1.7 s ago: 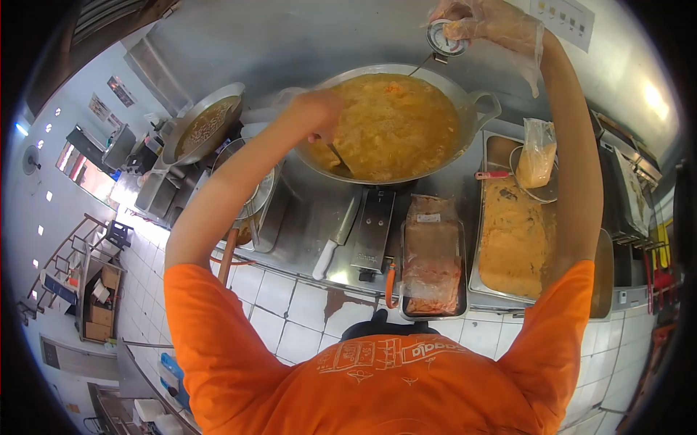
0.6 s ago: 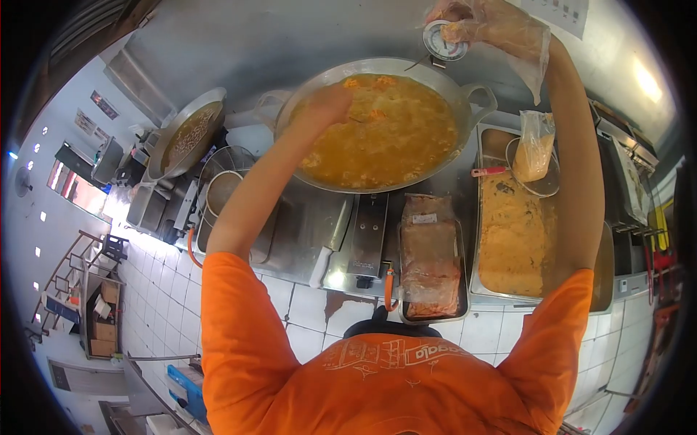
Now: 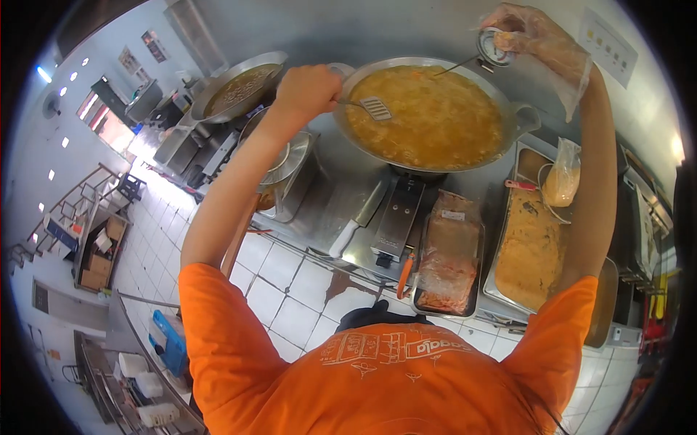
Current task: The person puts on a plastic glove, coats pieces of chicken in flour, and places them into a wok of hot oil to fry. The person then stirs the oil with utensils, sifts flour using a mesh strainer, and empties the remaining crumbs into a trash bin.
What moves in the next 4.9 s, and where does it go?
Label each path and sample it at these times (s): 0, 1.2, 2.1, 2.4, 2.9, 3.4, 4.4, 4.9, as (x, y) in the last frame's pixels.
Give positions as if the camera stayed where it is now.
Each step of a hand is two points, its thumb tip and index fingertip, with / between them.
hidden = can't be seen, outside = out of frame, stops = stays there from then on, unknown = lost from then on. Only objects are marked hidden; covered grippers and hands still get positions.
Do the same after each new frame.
dial probe thermometer: (493, 48) (443, 152) (404, 167) stops
slotted metal spatula: (365, 105) hidden (274, 166) (274, 166) (274, 166) (274, 166) hidden hidden
left hand: (329, 99)/(333, 95) (247, 193)/(242, 189) (272, 197)/(267, 189) (358, 255)/(355, 255) (390, 263)/(376, 267) (395, 264)/(382, 268) (383, 258)/(379, 264) (383, 260)/(377, 262)
right hand: (498, 42)/(490, 28) (441, 142)/(432, 134) (409, 160)/(403, 151) (410, 154)/(403, 146) (434, 150)/(436, 134) (567, 252)/(567, 247) (529, 228)/(538, 215) (525, 209)/(524, 208)

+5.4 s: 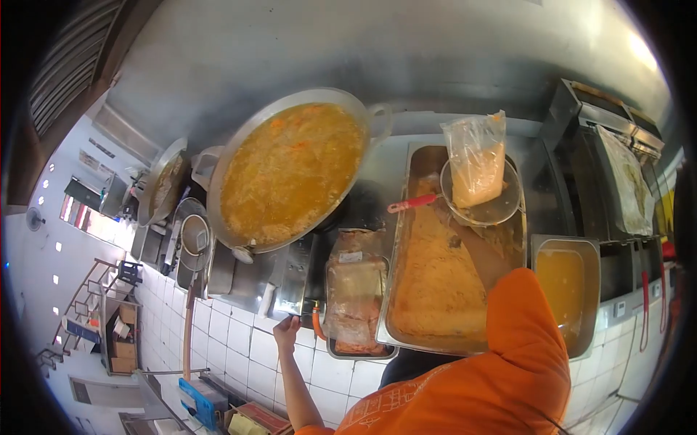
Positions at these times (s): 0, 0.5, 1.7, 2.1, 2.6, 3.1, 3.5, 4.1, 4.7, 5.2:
clear plastic bag of flour: (477, 162) (477, 162) (477, 162) (480, 161) (451, 123) (441, 162) (435, 183) (431, 172) stops
red-handled mesh strainer: (481, 192) (481, 192) (481, 192) (481, 192) (481, 192) (490, 205) (484, 179) (479, 192) stops
left hand: (297, 318)/(296, 317) (297, 317)/(297, 318) (454, 220)/(454, 199) (470, 124)/(463, 119) (453, 70)/(444, 67) (437, 121)/(436, 122) (461, 133)/(456, 135) (371, 320)/(368, 315) (380, 330)/(380, 317) (380, 329)/(382, 317)
right hand: (438, 200)/(438, 197) (442, 243)/(434, 234) (457, 283)/(462, 284) (448, 286)/(446, 279) (471, 228)/(479, 223) (501, 235)/(506, 231) (495, 203)/(493, 203) (494, 213)/(491, 213) (487, 247)/(482, 230) (483, 334)/(482, 327)

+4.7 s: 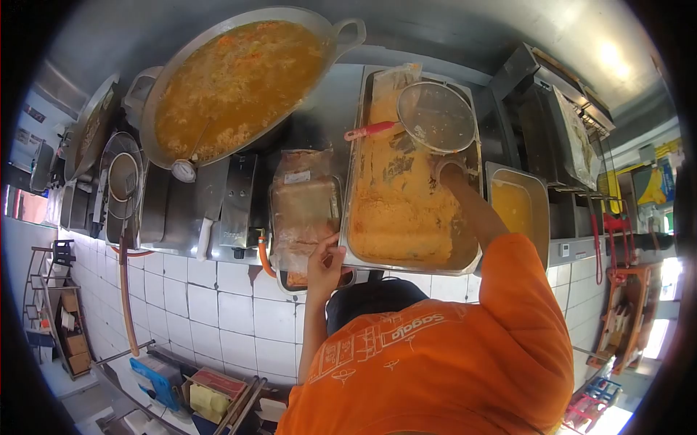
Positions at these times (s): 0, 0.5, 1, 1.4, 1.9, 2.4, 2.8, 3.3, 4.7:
right hand: (438, 172)/(433, 157) (440, 259)/(437, 253) (434, 224)/(435, 213) (384, 201)/(381, 187) (372, 226)/(363, 224) (395, 214)/(379, 221) (436, 177)/(415, 174) (437, 114)/(441, 103) (407, 234)/(399, 227)

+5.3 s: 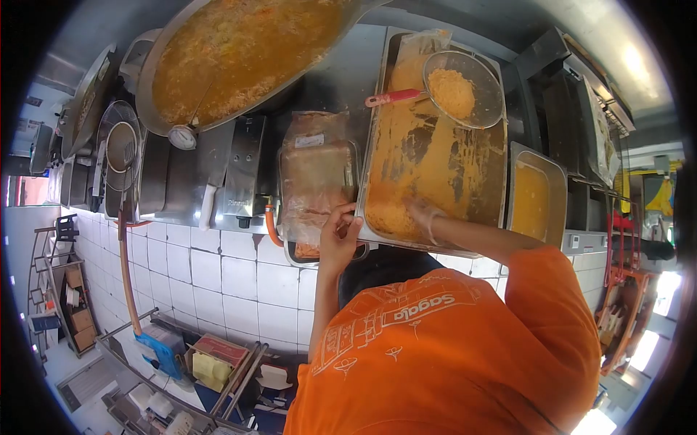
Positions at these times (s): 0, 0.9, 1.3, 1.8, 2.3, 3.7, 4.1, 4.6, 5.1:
right hand: (406, 201)/(413, 200) (448, 139)/(424, 146) (483, 85)/(476, 85) (384, 164)/(385, 150) (420, 198)/(412, 193) (390, 201)/(375, 209) (471, 136)/(454, 123) (464, 124)/(471, 107) (395, 172)/(399, 157)

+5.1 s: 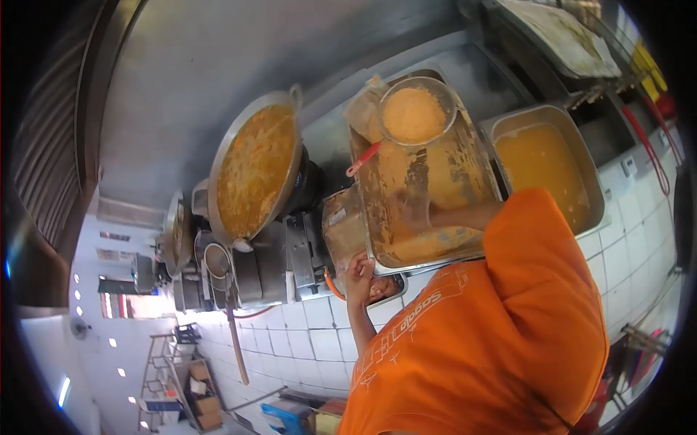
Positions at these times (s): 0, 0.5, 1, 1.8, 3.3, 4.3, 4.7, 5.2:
left hand: (371, 261)/(368, 253) (370, 260)/(367, 253) (371, 260)/(367, 253) (369, 259)/(367, 253) (368, 260)/(366, 253) (368, 260)/(365, 254) (360, 204)/(349, 188) (377, 154)/(372, 150)
right hand: (402, 211)/(402, 197) (395, 214)/(395, 208) (443, 218)/(445, 214) (392, 252)/(398, 249) (424, 239)/(428, 238) (396, 238)/(396, 242) (389, 118)/(401, 113) (394, 116)/(398, 93)

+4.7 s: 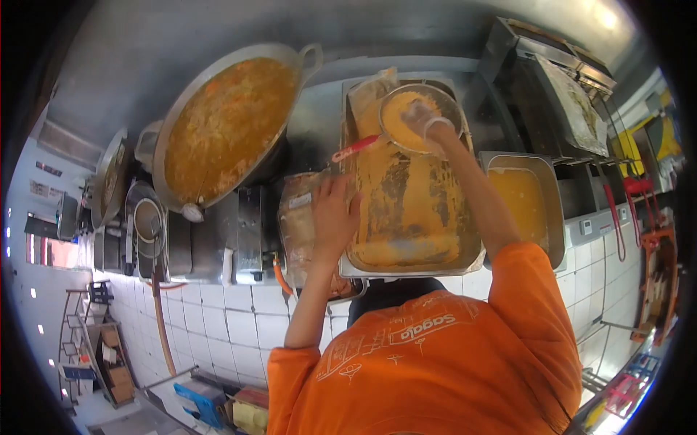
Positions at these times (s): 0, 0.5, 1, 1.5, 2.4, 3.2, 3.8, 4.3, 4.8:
red-handled mesh strainer: (419, 117) (421, 120) (425, 158) (427, 176) (429, 188) (426, 190) (421, 183) (427, 183) (425, 178)
left hand: (357, 198)/(350, 178) (373, 147)/(367, 141) (411, 201)/(401, 205) (429, 227)/(416, 234) (431, 239)/(417, 247) (433, 236)/(420, 244) (427, 223)/(421, 239) (423, 229)/(424, 243) (426, 233)/(424, 236)
right hand: (404, 116)/(412, 116) (411, 117)/(419, 96) (472, 114)/(461, 106) (513, 147)/(497, 137) (592, 256)/(588, 242) (596, 253)/(589, 238) stops

